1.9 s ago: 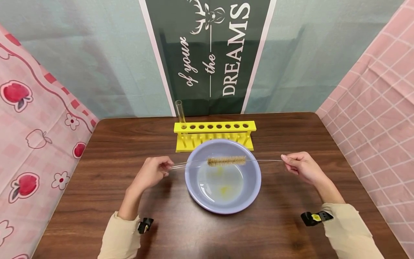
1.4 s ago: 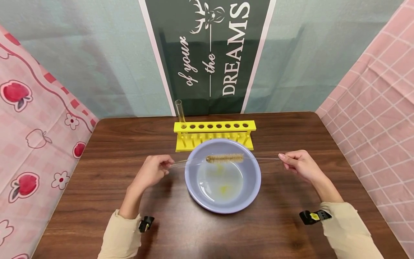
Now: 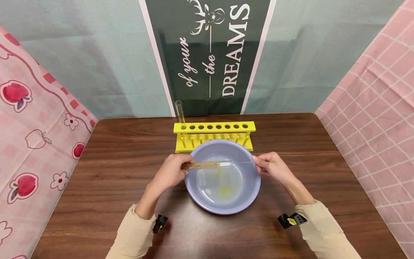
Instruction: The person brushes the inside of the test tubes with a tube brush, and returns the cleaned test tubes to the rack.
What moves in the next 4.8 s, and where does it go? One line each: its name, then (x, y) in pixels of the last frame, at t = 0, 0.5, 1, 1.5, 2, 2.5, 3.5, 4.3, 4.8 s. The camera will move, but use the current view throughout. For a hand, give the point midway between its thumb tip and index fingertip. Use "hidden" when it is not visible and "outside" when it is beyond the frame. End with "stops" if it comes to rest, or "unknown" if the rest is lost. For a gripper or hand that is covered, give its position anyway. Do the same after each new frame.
clear glass test tube: (206, 165) (211, 169) (209, 165) (207, 165) (201, 163) (211, 158) stops
wire tube brush with tan bristles: (219, 164) (205, 169) (204, 165) (203, 165) (207, 162) (207, 159) stops
left hand: (192, 170) (197, 172) (196, 169) (194, 168) (197, 166) (196, 162) (196, 164) (197, 163) (195, 161)
right hand: (260, 166) (249, 172) (248, 168) (248, 168) (253, 162) (252, 161) (251, 161) (257, 159) (257, 158)

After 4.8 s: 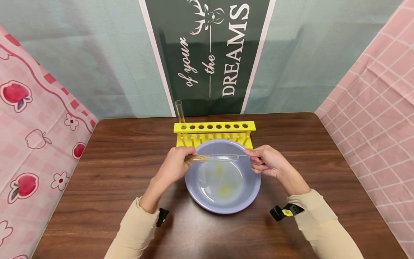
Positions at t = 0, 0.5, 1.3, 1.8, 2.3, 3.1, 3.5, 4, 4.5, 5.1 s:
clear glass test tube: (211, 158) (210, 158) (209, 161) (209, 161) (202, 163) (192, 166) stops
wire tube brush with tan bristles: (210, 158) (209, 158) (210, 161) (212, 161) (234, 158) stops
right hand: (257, 157) (255, 162) (253, 163) (259, 165) (280, 160) (280, 163) (279, 162) (279, 162) (281, 164) (285, 164)

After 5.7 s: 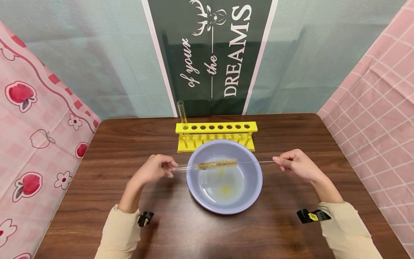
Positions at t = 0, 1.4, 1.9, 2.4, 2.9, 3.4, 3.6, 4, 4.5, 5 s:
clear glass test tube: (186, 168) (184, 171) (181, 171) (171, 158) (172, 151) (171, 142) (174, 137) (182, 126) (193, 112) (199, 107)
wire tube brush with tan bristles: (237, 163) (238, 165) (242, 164) (253, 162) (251, 165) (247, 166) (245, 167) (240, 169) (238, 170) (236, 170)
left hand: (176, 174) (172, 178) (168, 177) (163, 167) (164, 163) (173, 153) (176, 148) (185, 137) (197, 126) (203, 116)
right hand: (286, 166) (286, 168) (292, 166) (300, 167) (297, 170) (292, 170) (289, 171) (283, 171) stops

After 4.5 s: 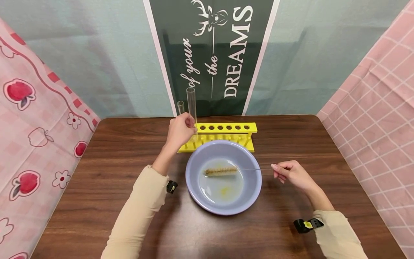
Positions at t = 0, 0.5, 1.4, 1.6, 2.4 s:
clear glass test tube: (193, 112) (199, 108) (202, 116) (202, 119) (203, 123)
left hand: (197, 126) (203, 116) (206, 121) (207, 124) (207, 127)

